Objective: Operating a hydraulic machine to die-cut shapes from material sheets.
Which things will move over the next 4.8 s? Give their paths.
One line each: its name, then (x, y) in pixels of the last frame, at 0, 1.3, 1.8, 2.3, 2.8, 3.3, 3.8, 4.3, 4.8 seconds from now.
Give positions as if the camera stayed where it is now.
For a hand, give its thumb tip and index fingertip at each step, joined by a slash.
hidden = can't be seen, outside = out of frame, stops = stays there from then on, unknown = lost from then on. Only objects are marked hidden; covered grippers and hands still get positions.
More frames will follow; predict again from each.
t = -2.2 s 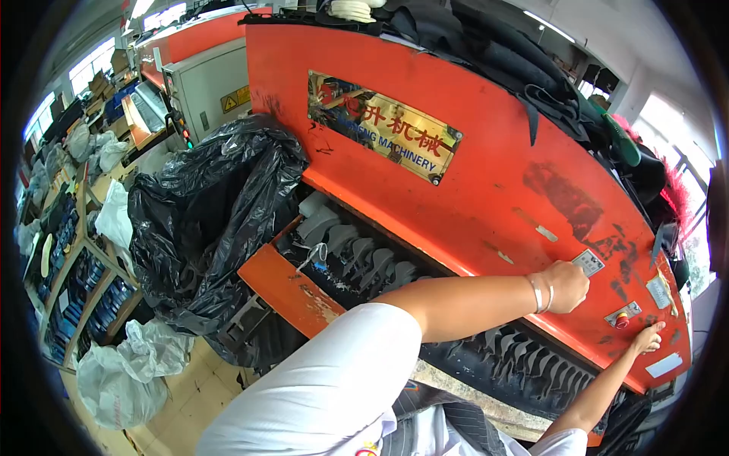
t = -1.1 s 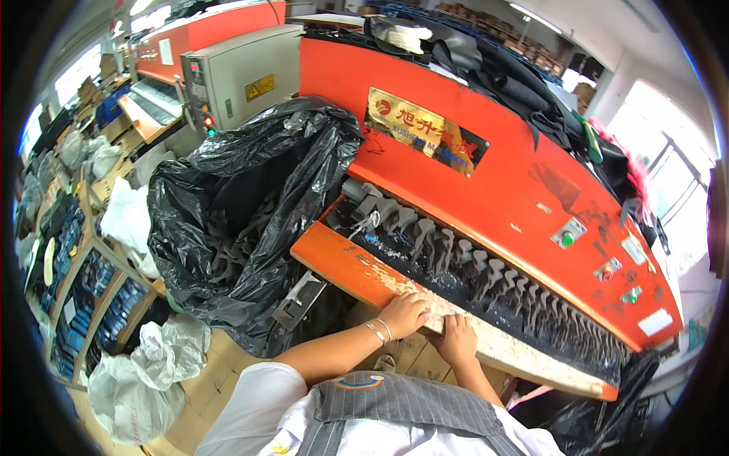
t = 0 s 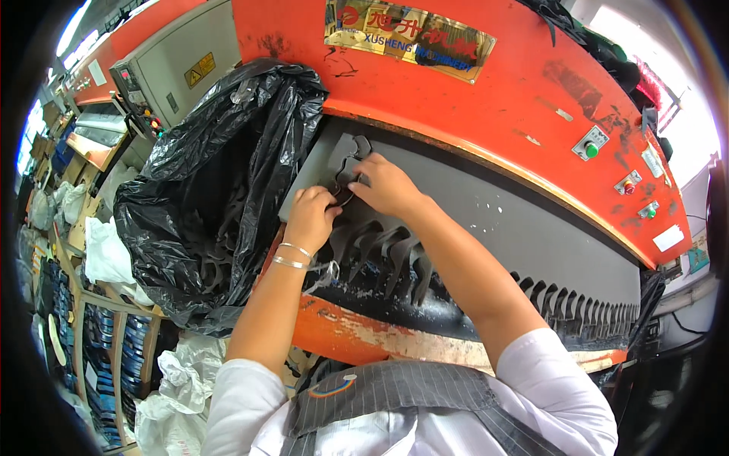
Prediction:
wavy metal cutting die: (351, 169) (372, 166) (384, 182) (384, 182) (384, 182) (384, 182) (384, 182) (384, 182) (374, 172)
orange-edged sliding cutting table: (427, 313) (427, 313) (430, 309) (483, 296) (483, 296) (470, 285) (468, 285) (471, 293) (443, 314)
gray material sheet with cutouts: (467, 228) (467, 228) (468, 237) (545, 263) (545, 263) (545, 263) (514, 260) (505, 232) (477, 229)
left hand: (335, 208)/(331, 202) (348, 173)/(363, 162) (340, 165)/(352, 152) (615, 234)/(608, 231) (544, 263)/(532, 267) (460, 325)/(453, 319) (447, 318)/(436, 310) (447, 328)/(433, 325) (363, 211)/(354, 208)
right hand: (354, 188)/(357, 174) (361, 227)/(380, 184) (373, 229)/(391, 176) (673, 249)/(676, 252) (631, 263)/(637, 259) (461, 358)/(468, 324) (454, 336)/(473, 318) (464, 355)/(474, 333) (374, 191)/(379, 178)

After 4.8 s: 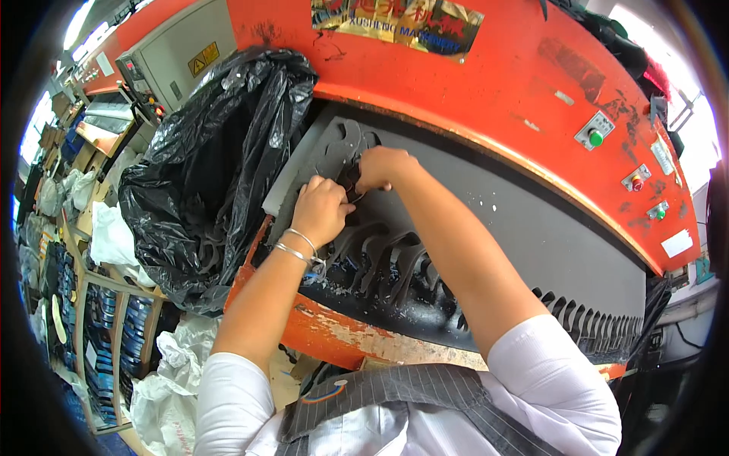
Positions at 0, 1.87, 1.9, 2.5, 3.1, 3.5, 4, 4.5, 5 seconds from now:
wavy metal cutting die: (358, 169) (389, 190) stops
orange-edged sliding cutting table: (421, 319) (431, 325) (439, 321) (490, 304) (490, 304) (462, 300) (465, 300) (421, 349) (423, 332)
gray material sheet with cutouts: (467, 234) (483, 245) (492, 241) (490, 272) (490, 272) (490, 272) (508, 267) (479, 269) (455, 239)
left hand: (348, 207)/(339, 204) (372, 156)/(380, 145) (373, 152)/(377, 146) (635, 219)/(624, 216) (463, 316)/(453, 318) (436, 336)/(430, 329) (434, 332)/(427, 327) (281, 324)/(272, 318) (228, 287)/(232, 291)
right hand: (362, 187)/(369, 174) (407, 230)/(429, 176) (419, 235)/(441, 176) (689, 238)/(692, 256) (655, 253)/(663, 245) (452, 367)/(457, 338) (445, 361)/(460, 340) (280, 332)/(277, 312) (230, 283)/(251, 268)

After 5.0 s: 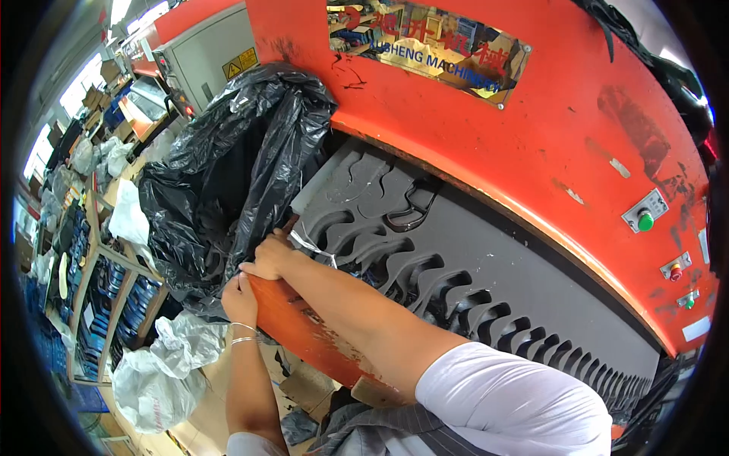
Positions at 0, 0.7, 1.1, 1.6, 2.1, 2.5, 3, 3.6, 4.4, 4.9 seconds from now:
wavy metal cutting die: (412, 205) (412, 205) (412, 205) (416, 198) (443, 181) (459, 196) (444, 208) (428, 220) stops
orange-edged sliding cutting table: (427, 353) (436, 353) (433, 348) (429, 343) (429, 343) (429, 343) (429, 343) (429, 343) (496, 362) (481, 353)
gray material sheet with cutouts: (473, 268) (498, 278) (502, 270) stops
left hand: (243, 274)/(246, 280) (389, 385)/(386, 371) (398, 378)/(393, 375) (400, 226)/(393, 216) (414, 226)/(419, 204) (432, 183)/(440, 169) (426, 177)/(435, 161) (549, 240)/(544, 236) (496, 372)/(488, 367) outside
right hand: (245, 271)/(269, 262) (406, 390)/(405, 366) (416, 405)/(425, 385) (412, 211)/(423, 202) (449, 175)/(443, 174) (461, 212)/(457, 204) (414, 245)/(449, 214) (608, 292)/(634, 278) (559, 355)/(572, 333) (459, 391)/(477, 365)

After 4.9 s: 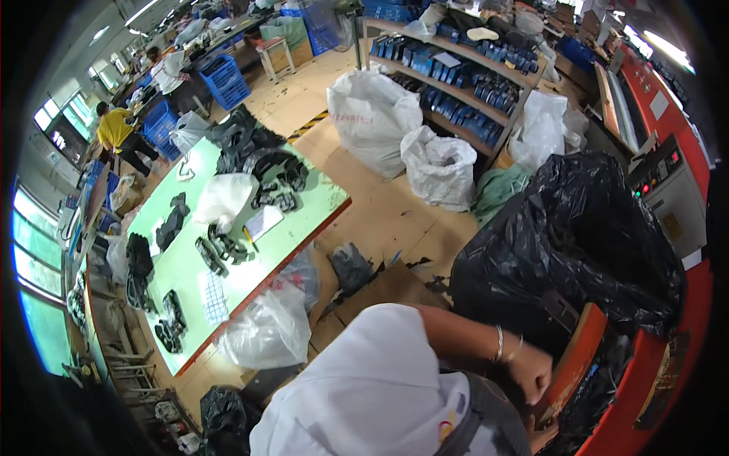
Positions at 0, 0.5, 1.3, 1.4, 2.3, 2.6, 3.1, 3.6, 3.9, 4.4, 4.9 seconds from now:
wavy metal cutting die: (592, 364) (592, 364) (592, 364) (592, 364) (613, 394) (591, 386) (600, 390) (617, 400) hidden hidden hidden
orange-edged sliding cutting table: (575, 410) (542, 418) (525, 416) (534, 406) (534, 406) (534, 406) (534, 406) (534, 406) (534, 406) (560, 426) (553, 446)
gray material sheet with cutouts: (561, 419) (557, 418) (531, 443) (539, 432) stops
right hand: (532, 413)/(553, 416) (510, 420)/(517, 433) (509, 400)/(510, 405) (546, 400)/(541, 403) (611, 403)/(614, 398) (584, 388)/(592, 388) (587, 377)/(599, 392) unknown

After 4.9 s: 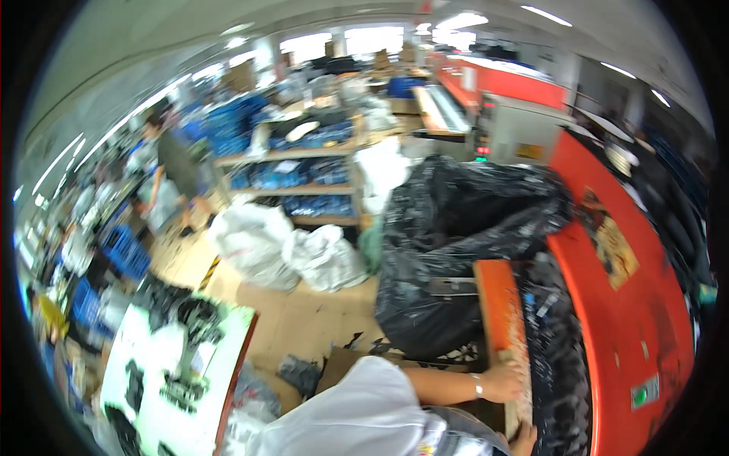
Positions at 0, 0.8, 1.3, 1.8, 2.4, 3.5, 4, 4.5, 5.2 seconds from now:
wavy metal cutting die: hidden hidden (582, 303) (622, 296) (590, 316) hidden hidden hidden hidden
orange-edged sliding cutting table: (541, 393) (518, 387) (499, 392) (499, 392) (499, 392) (499, 392) (552, 398) (530, 382) (486, 392)
gray material sheet with cutouts: (572, 370) (559, 380) (592, 343) (592, 343) (592, 343) (592, 343) (592, 343) (592, 343) (573, 400)
left hand: (518, 395)/(514, 391) (501, 375)/(497, 370) (555, 317)/(556, 309) (566, 317)/(581, 305) (572, 311)/(579, 317) (647, 405)/(641, 403) (533, 398)/(527, 394) (502, 400)/(519, 391) (498, 403)/(508, 386)
right hand: (501, 432)/(520, 420) (481, 433)/(495, 438) (570, 316)/(573, 314) (609, 308)/(609, 303) (553, 329)/(581, 325) unknown

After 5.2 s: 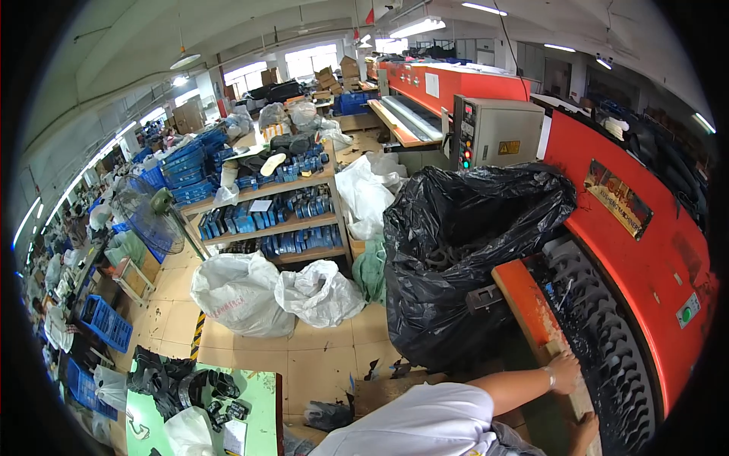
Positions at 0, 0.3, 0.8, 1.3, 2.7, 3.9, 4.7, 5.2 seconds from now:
wavy metal cutting die: hidden (616, 319) (600, 334) (601, 330) (607, 310) (641, 310) hidden hidden
orange-edged sliding cutting table: (592, 382) (580, 373) (580, 373) (580, 373) (580, 373) (580, 373) (653, 356) (647, 404)
gray material sheet with cutouts: (624, 359) (599, 362) stops
left hand: (571, 388)/(572, 372) (572, 381)/(566, 375) (583, 352)/(586, 347) (596, 342)/(603, 318) (589, 313)/(595, 312) (682, 333)/(677, 332) (574, 410)/(573, 405) (590, 411)/(585, 407)
right hand: (570, 426)/(585, 420) (583, 406)/(586, 402) (592, 341)/(605, 328) (597, 328)/(599, 331) (581, 343)/(596, 331) unknown

